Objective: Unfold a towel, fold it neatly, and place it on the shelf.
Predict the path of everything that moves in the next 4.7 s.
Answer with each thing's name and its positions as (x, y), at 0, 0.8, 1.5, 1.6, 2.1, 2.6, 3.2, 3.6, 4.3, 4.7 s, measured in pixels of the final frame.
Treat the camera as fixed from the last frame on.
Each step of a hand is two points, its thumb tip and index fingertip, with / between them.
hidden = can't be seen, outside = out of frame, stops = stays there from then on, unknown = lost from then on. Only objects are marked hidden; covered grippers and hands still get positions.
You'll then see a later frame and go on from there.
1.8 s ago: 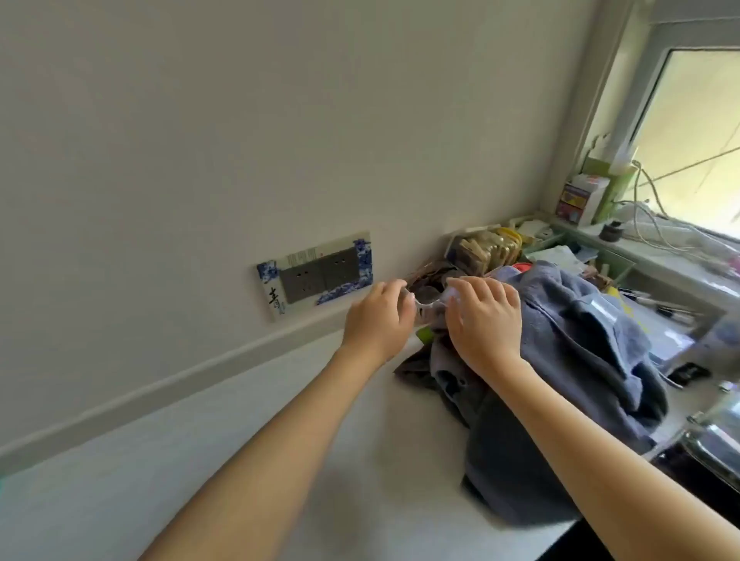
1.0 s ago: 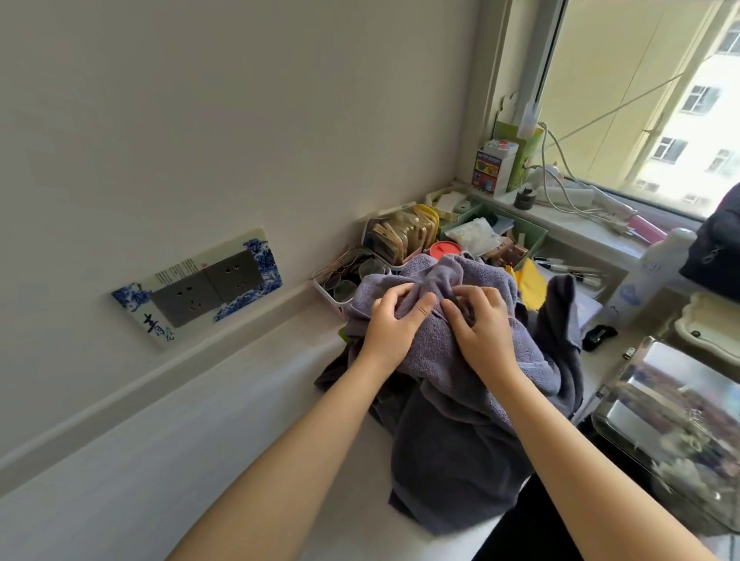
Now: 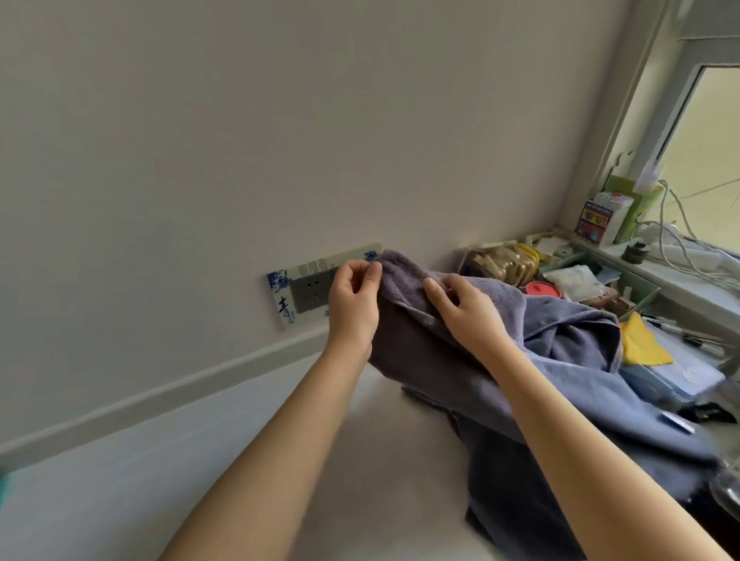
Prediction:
purple-gray towel: (491, 364) (41, 520) outside outside (91, 559) (107, 553) (97, 550) (179, 522) (178, 516) (173, 519)
left hand: (376, 263)/(376, 272) outside (98, 397)/(102, 418) (93, 411)/(111, 420) (60, 469)/(75, 472) (74, 501)/(72, 513) outside (104, 441)/(110, 427) (85, 543)/(59, 527) outside
right hand: (424, 280)/(436, 298) (31, 390)/(77, 410) (81, 475)/(98, 431) (106, 455)/(100, 433) (108, 417)/(126, 430) (154, 366)/(162, 389) (234, 362)/(240, 381) (243, 380)/(249, 374) (149, 519)/(178, 510) outside

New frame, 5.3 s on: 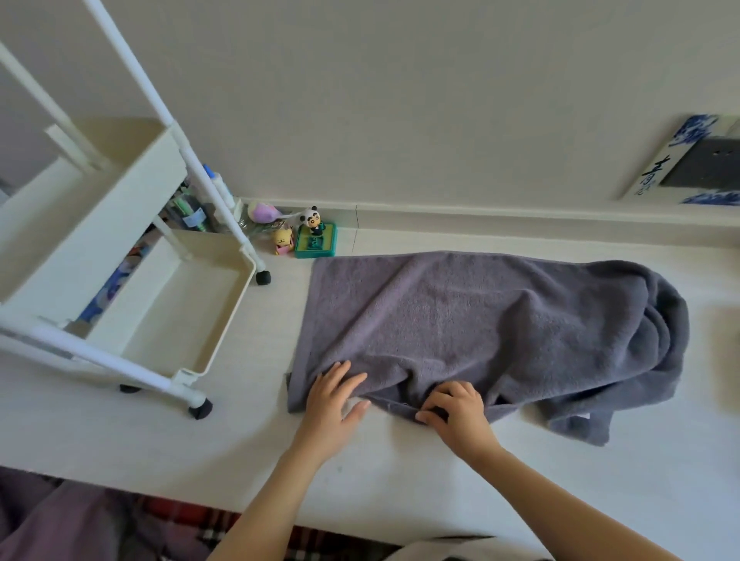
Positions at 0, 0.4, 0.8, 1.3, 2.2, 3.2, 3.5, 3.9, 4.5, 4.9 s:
purple-gray towel: (480, 335) (480, 343) (463, 360) (454, 360) (446, 356) (468, 353) (468, 353) (468, 370) (459, 383) (490, 382)
left hand: (368, 397)/(364, 375) (336, 359)/(332, 355) (355, 410)/(335, 372) (361, 415)/(349, 373) (516, 444)/(494, 427) (462, 360)/(463, 370) (454, 362)/(454, 372) (485, 420)/(472, 439) (566, 381)/(547, 346) (581, 375)/(548, 355)
right hand: (418, 416)/(425, 417) (429, 415)/(438, 424) (426, 426)/(421, 399) (423, 418)/(434, 385) (546, 423)/(544, 409) (503, 346)/(536, 389) (561, 339)/(581, 379) (575, 382)/(583, 405) (668, 377)/(683, 396) outside

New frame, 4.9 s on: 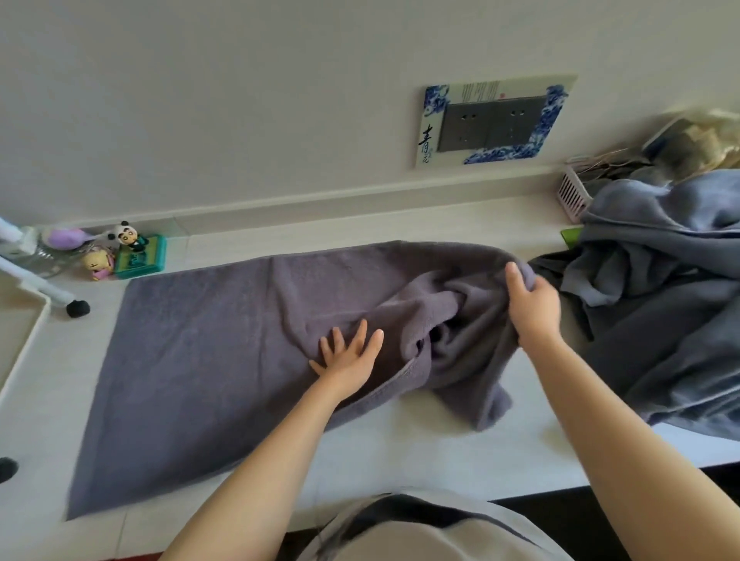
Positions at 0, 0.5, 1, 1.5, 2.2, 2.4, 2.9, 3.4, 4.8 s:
purple-gray towel: (301, 359) (327, 360) (340, 349) (423, 331) (453, 324) (464, 318) (545, 305) (553, 294) (729, 258)
left hand: (379, 331)/(365, 320) (455, 346)/(437, 312) (500, 286)/(494, 270) (573, 239)/(569, 260) (604, 224)/(595, 248) (599, 208)/(583, 234) outside/(737, 174) outside/(726, 125) outside
right hand: (514, 263)/(511, 284) (520, 308)/(556, 316) (551, 288)/(546, 307) (593, 335)/(587, 351) (649, 254)/(618, 299) (662, 263)/(648, 286) outside outside outside

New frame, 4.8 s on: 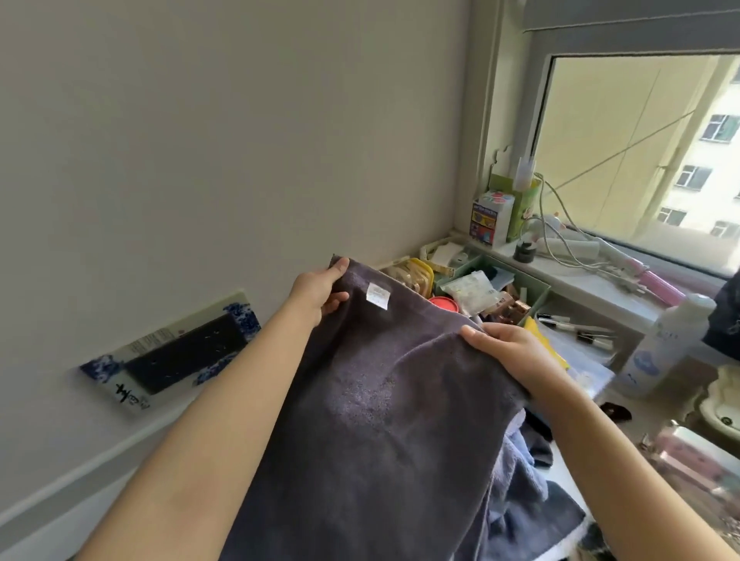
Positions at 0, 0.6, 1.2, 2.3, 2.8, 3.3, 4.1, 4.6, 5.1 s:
purple-gray towel: (370, 440) outside outside outside outside outside outside outside outside
left hand: (348, 258)/(344, 272) outside outside outside outside outside outside outside outside
right hand: (458, 326)/(458, 351) (7, 553)/(42, 552) outside outside outside outside outside outside outside

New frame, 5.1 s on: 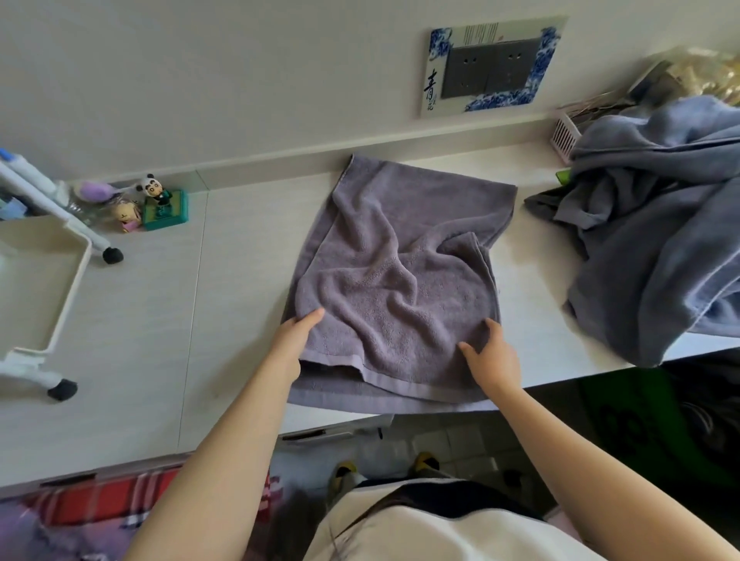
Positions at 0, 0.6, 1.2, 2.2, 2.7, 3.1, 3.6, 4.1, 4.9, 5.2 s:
purple-gray towel: (405, 283) (393, 293) (394, 294) (403, 297) (410, 284) (403, 263) (409, 249) (408, 242) stops
left hand: (327, 309)/(324, 315) (284, 355)/(279, 363) (284, 369)/(269, 372) (373, 333)/(351, 308) (382, 246)/(372, 221) (372, 207)/(362, 191) (336, 196)/(325, 192) (313, 191)/(313, 197) (370, 199)/(357, 186) (371, 225)/(360, 213)
right hand: (464, 338)/(485, 314) (489, 344)/(480, 328) (475, 361)/(482, 340) (451, 331)/(459, 310) (444, 258)/(454, 240) (440, 226)/(449, 216) (420, 211)/(423, 200) (415, 213)/(417, 205) (429, 208)/(432, 193) (399, 228)/(398, 216)

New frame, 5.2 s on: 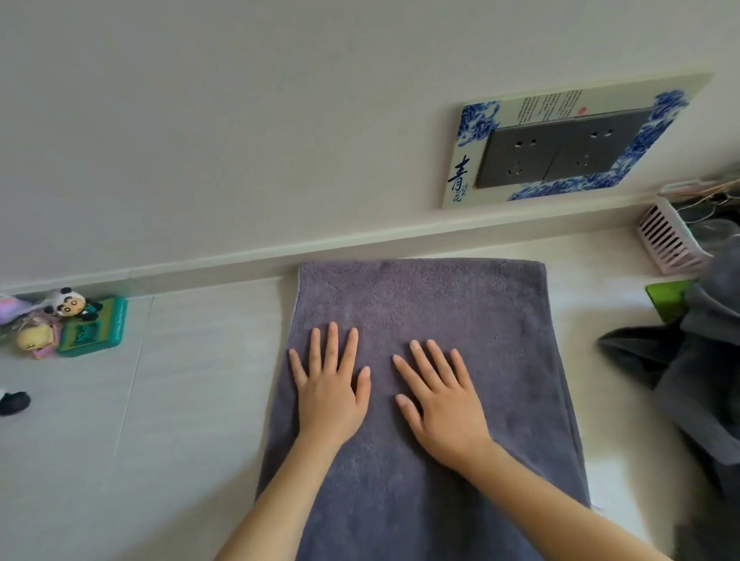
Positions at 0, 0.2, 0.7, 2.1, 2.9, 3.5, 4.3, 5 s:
purple-gray towel: (422, 405) (421, 410) (429, 392) (385, 418) (389, 517) (393, 503) (398, 471) (376, 532)
left hand: (363, 370)/(350, 340) (366, 373)/(352, 340) (388, 274)/(385, 259) (285, 275)/(247, 274) (277, 445)/(277, 427) (325, 452)/(331, 436) (313, 377)/(288, 345) outside/(220, 542)
right hand: (402, 389)/(403, 355) (454, 377)/(462, 345) (486, 273)/(496, 250) (467, 242)/(475, 234) (502, 416)/(495, 396) (449, 435)/(454, 423) (443, 359)/(461, 324) outside/(534, 513)

